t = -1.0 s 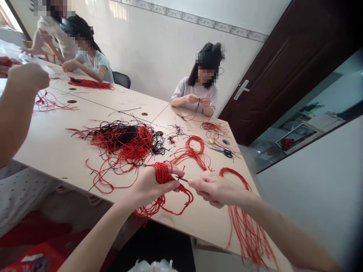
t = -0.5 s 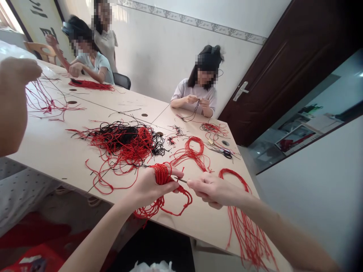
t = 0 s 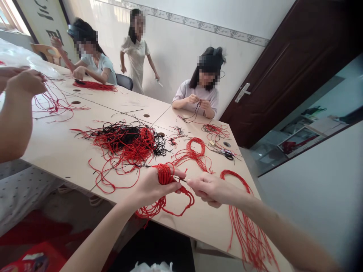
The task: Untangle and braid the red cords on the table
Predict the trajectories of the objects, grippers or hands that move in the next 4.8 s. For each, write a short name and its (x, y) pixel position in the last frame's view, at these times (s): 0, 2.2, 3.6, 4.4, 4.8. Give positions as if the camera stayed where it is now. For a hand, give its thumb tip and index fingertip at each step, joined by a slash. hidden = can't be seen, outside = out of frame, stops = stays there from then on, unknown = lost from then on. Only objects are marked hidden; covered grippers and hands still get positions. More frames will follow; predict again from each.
bundle of red braided cords: (164, 179) (157, 176) (157, 173) (158, 182) (153, 183)
slim pink craft knife: (183, 180) hidden (219, 159) (226, 164) (226, 164)
left hand: (180, 184)/(184, 176) (173, 172)/(171, 164) (174, 168)/(173, 159) (172, 185)/(172, 179) (169, 185)/(167, 181)

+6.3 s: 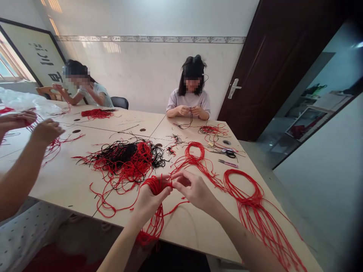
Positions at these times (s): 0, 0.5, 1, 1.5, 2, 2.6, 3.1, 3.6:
bundle of red braided cords: (155, 193) (162, 191) (166, 194) (156, 196) (168, 198) (177, 195) (172, 197) (162, 201)
left hand: (172, 187)/(170, 178) (176, 183)/(174, 192) (175, 188)/(173, 196) (167, 193)/(167, 203) (173, 192)/(171, 202) (184, 186)/(183, 199) (181, 184)/(181, 195) (161, 175)/(164, 178)
right hand: (173, 184)/(172, 182) (179, 179)/(179, 182) (179, 180)/(181, 186) (170, 183)/(174, 191) (178, 184)/(180, 191) (192, 189)/(191, 189) (211, 176)/(210, 178) (224, 171)/(224, 175)

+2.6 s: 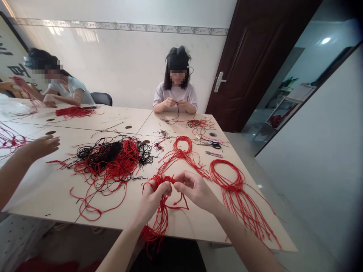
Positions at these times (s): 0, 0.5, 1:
bundle of red braided cords: (160, 190) (156, 193) (144, 198)
left hand: (167, 181)/(167, 194) (165, 180)/(165, 190) (142, 173)/(146, 175)
right hand: (175, 183)/(174, 183) (192, 168)/(192, 170) (205, 163)/(206, 167)

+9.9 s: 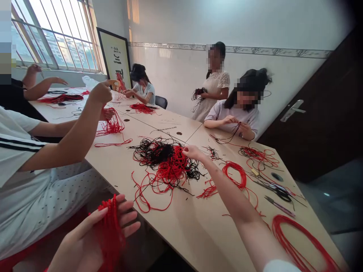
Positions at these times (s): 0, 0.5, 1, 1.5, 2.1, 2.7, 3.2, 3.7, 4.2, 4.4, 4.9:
bundle of red braided cords: (112, 230) (133, 227) (147, 222) (148, 226) (150, 230) (148, 222) (151, 221) (153, 219) (149, 233) (148, 233) (142, 230)
single red cord: hidden hidden hidden hidden hidden hidden hidden (178, 147) (203, 133) (210, 110) (192, 121)
left hand: (109, 217)/(116, 201) (137, 206)/(145, 198) (150, 207)/(156, 200) unknown
right hand: (181, 151)/(183, 151) (189, 132)/(190, 134) (195, 123)/(197, 127) (272, 103)/(257, 125) (181, 161)/(188, 161) (180, 165)/(182, 162) (177, 157)/(178, 155) (179, 140)/(180, 141) (207, 120)/(207, 123) (224, 88)/(220, 87) (192, 110)/(192, 112)

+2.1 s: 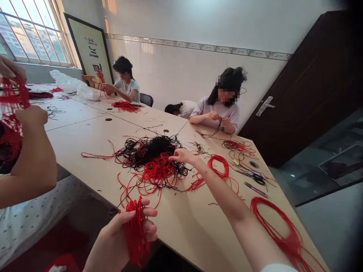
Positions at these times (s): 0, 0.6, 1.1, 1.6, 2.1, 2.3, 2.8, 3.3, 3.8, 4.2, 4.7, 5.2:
bundle of red braided cords: (136, 230) (134, 223) (136, 221) (139, 219) (134, 233) (134, 234) (128, 231) (139, 233) (150, 235) (147, 245) (151, 241) (144, 228)
single red cord: hidden hidden hidden (161, 144) (186, 129) (192, 106) (176, 118) (154, 158) (165, 171) (172, 148) (171, 133) (175, 144)
right hand: (169, 158)/(176, 158) (167, 163)/(170, 159) (164, 155)/(165, 153) (161, 137)/(162, 138) (189, 117)/(189, 119) (203, 85)/(200, 85) (175, 107)/(176, 109) (153, 156)/(156, 158) (165, 168)/(168, 167) (169, 146)/(171, 148) (170, 124)/(170, 127) (177, 146)/(178, 148)

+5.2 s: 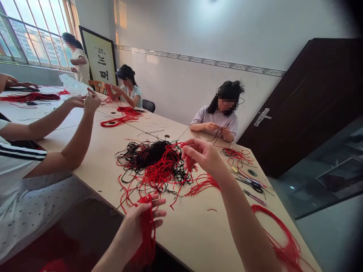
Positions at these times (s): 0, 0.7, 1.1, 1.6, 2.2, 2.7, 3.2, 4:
bundle of red braided cords: (146, 227) (200, 206) (226, 169) (230, 167) (242, 174) (240, 174) (245, 177) (257, 182)
single red cord: (180, 147) (245, 166) (252, 165) (253, 163) (247, 167) (247, 170) (252, 170) (266, 181)
left hand: (154, 204)/(159, 198) (201, 178)/(207, 178) (226, 146)/(232, 144) (231, 151)/(234, 142) (241, 158)/(254, 158) (238, 155)/(252, 158) (249, 164)/(259, 163) (259, 177)/(279, 175)
right hand: (182, 148)/(182, 151) (255, 168)/(252, 170) (259, 178)/(256, 180) (263, 181)/(261, 187) (256, 168)/(253, 170) (250, 174)/(248, 179) (251, 172)/(246, 178) (267, 178)/(259, 162)

